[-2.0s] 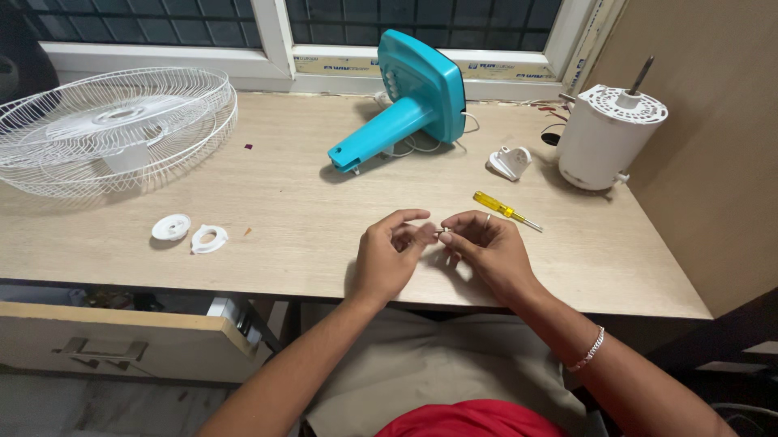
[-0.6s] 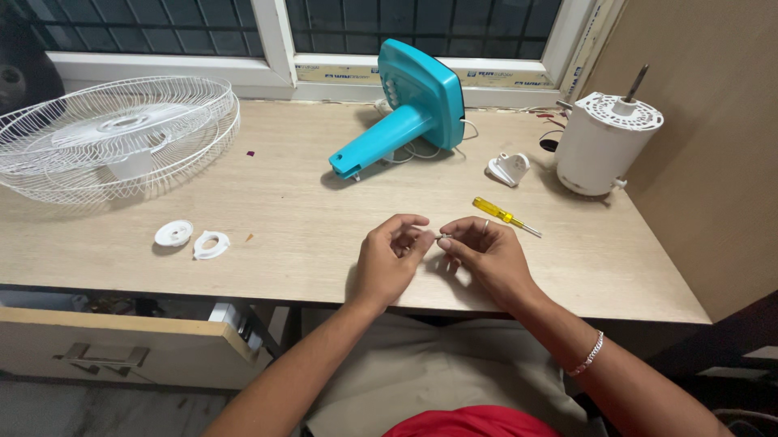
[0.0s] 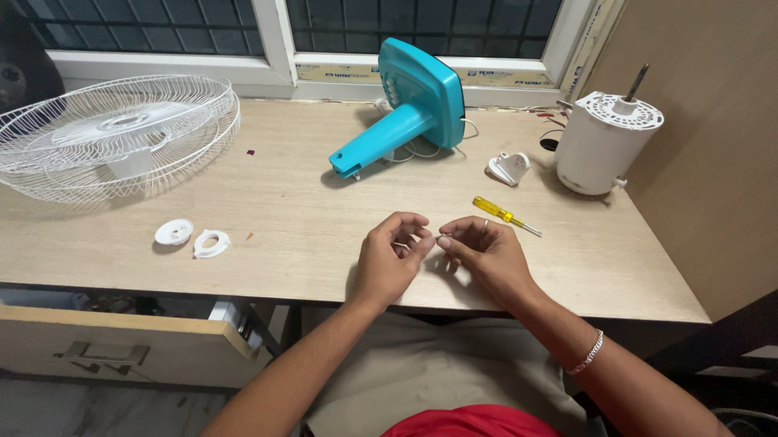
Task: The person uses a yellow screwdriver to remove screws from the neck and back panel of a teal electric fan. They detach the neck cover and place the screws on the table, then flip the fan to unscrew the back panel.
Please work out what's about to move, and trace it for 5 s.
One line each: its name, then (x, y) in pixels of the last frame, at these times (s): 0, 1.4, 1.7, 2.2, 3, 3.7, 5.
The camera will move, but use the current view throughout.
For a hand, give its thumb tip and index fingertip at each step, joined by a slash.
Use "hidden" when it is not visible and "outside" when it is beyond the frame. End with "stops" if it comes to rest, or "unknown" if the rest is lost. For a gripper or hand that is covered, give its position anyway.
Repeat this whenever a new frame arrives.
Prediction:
teal fan base with neck: (410, 115) (410, 115) (410, 115) (410, 115) (410, 115) (410, 115) (433, 116)
yellow screwdriver: (504, 215) (504, 215) (504, 215) (504, 215) (504, 207) hidden (507, 156)
small metal bolt with nut: (439, 237) (436, 238) (431, 242) hidden hidden (616, 212) (616, 212)
left hand: (431, 239)/(426, 226) (430, 239)/(427, 228) (434, 240)/(429, 228) (438, 246)/(431, 230) (544, 267)/(546, 237) (335, 140)/(327, 144) (419, 210)/(412, 162)
right hand: (442, 243)/(441, 237) (442, 244)/(439, 239) (439, 248)/(433, 243) (531, 197)/(530, 187) (603, 214)/(619, 207) (460, 177)/(466, 169) (488, 150)/(497, 170)

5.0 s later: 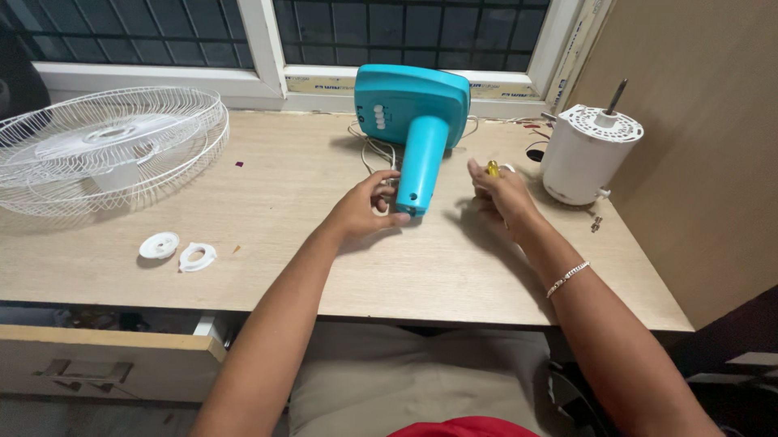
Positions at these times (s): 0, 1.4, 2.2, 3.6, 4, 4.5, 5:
teal fan base with neck: (419, 131) (415, 120) (410, 134) (396, 110) (398, 97) (388, 110) (398, 118)
yellow screwdriver: (492, 170) (462, 197) (485, 195) (511, 212) stops
white wing knob: hidden hidden hidden (388, 185) (369, 184) (373, 182) (384, 193)
white power cord with plug: (383, 161) (383, 161) (383, 161) (383, 161) (429, 162) (438, 157) (438, 157)
left hand: (407, 224)/(400, 176) (363, 159)/(359, 149) (424, 203)/(385, 156) (362, 162)/(385, 173) (341, 158)/(376, 166) (346, 157)/(382, 158) (363, 169)/(380, 186)
right hand: (474, 164)/(484, 184) (451, 202)/(461, 189) (484, 191)/(488, 184) (422, 213)/(413, 193) (419, 198)/(430, 180) (411, 191)/(411, 185) (383, 174)/(383, 182)

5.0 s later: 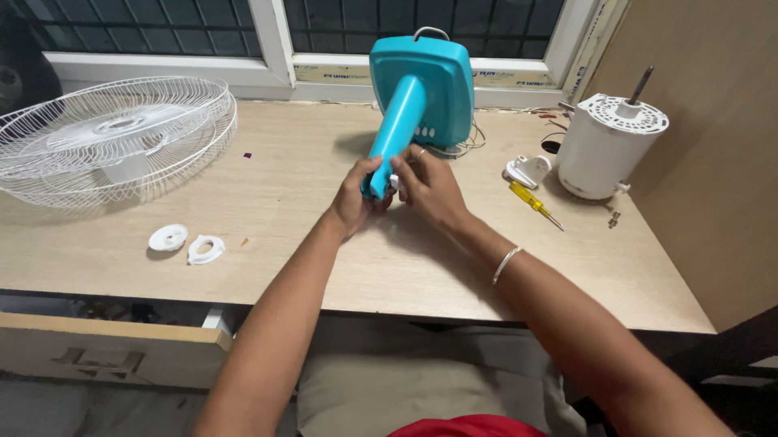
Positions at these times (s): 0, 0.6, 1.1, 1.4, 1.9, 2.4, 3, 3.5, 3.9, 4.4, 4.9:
teal fan base with neck: (411, 104) (411, 109) (388, 113) (381, 119) (377, 119) (373, 119) stops
white wing knob: (395, 182) (411, 186) (412, 177) (415, 177) (412, 182) (411, 181) (406, 183) stops
left hand: (374, 158)/(391, 175) (396, 172)/(402, 173) (399, 177)/(403, 181) (397, 178)/(391, 170) (397, 185)/(380, 158) (365, 183)/(389, 177) (378, 166)/(364, 147) (387, 165)/(343, 158) (390, 166)/(350, 155) stops
right hand: (394, 163)/(394, 171) (412, 165)/(414, 171) (406, 179)/(411, 173) (406, 182)/(413, 173) (414, 201)/(413, 181) (419, 183)/(413, 170) (408, 192)/(404, 161) (417, 178)/(412, 161) (396, 207)/(392, 167) (405, 189)/(406, 168) (407, 180)/(395, 163)

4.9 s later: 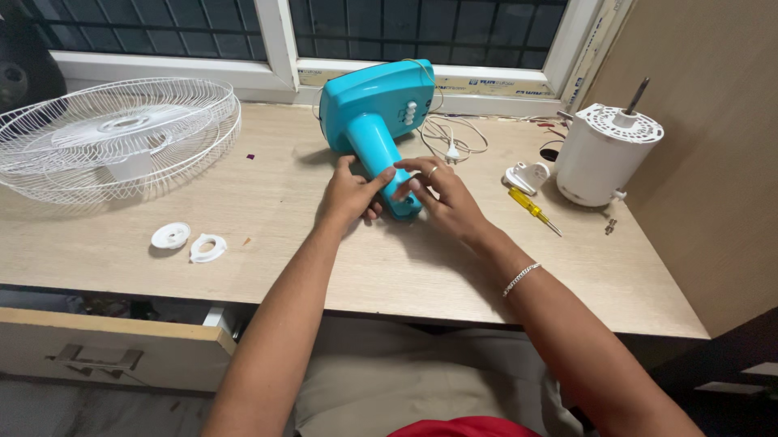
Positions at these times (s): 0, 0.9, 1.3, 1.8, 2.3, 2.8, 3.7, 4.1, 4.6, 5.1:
left hand: (393, 171)/(355, 159) (393, 171)/(353, 160) (393, 171)/(354, 159) (393, 170)/(353, 159) (394, 171)/(355, 160) (393, 171)/(354, 160) (393, 171)/(353, 160) (393, 170)/(353, 160) (393, 172)/(362, 166) (401, 183)/(385, 183)
right hand: (410, 184)/(398, 167) (408, 183)/(408, 152) (408, 185)/(417, 145) (424, 165)/(418, 149) (408, 185)/(402, 161) (416, 175)/(412, 154) (411, 182)/(409, 158) (415, 180)/(400, 167) (403, 202)/(400, 182) (408, 195)/(405, 178)

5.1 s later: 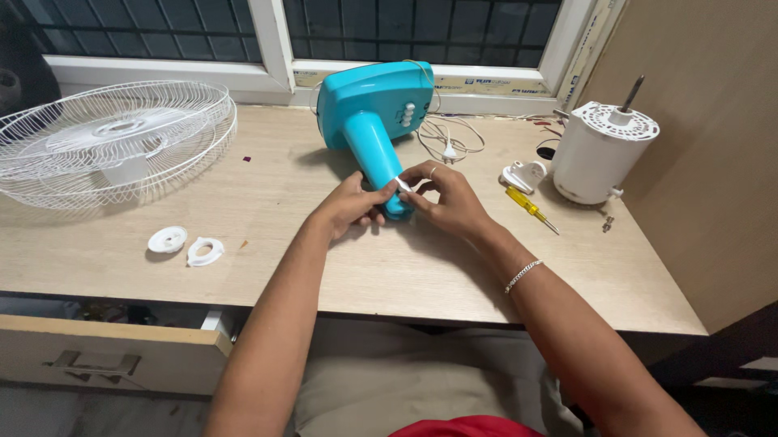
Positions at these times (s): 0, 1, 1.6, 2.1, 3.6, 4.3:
right hand: (404, 196)/(401, 179) (413, 187)/(401, 178) (397, 202)/(398, 187) (395, 210)/(397, 193) (407, 191)/(394, 181) (410, 193)/(394, 184)

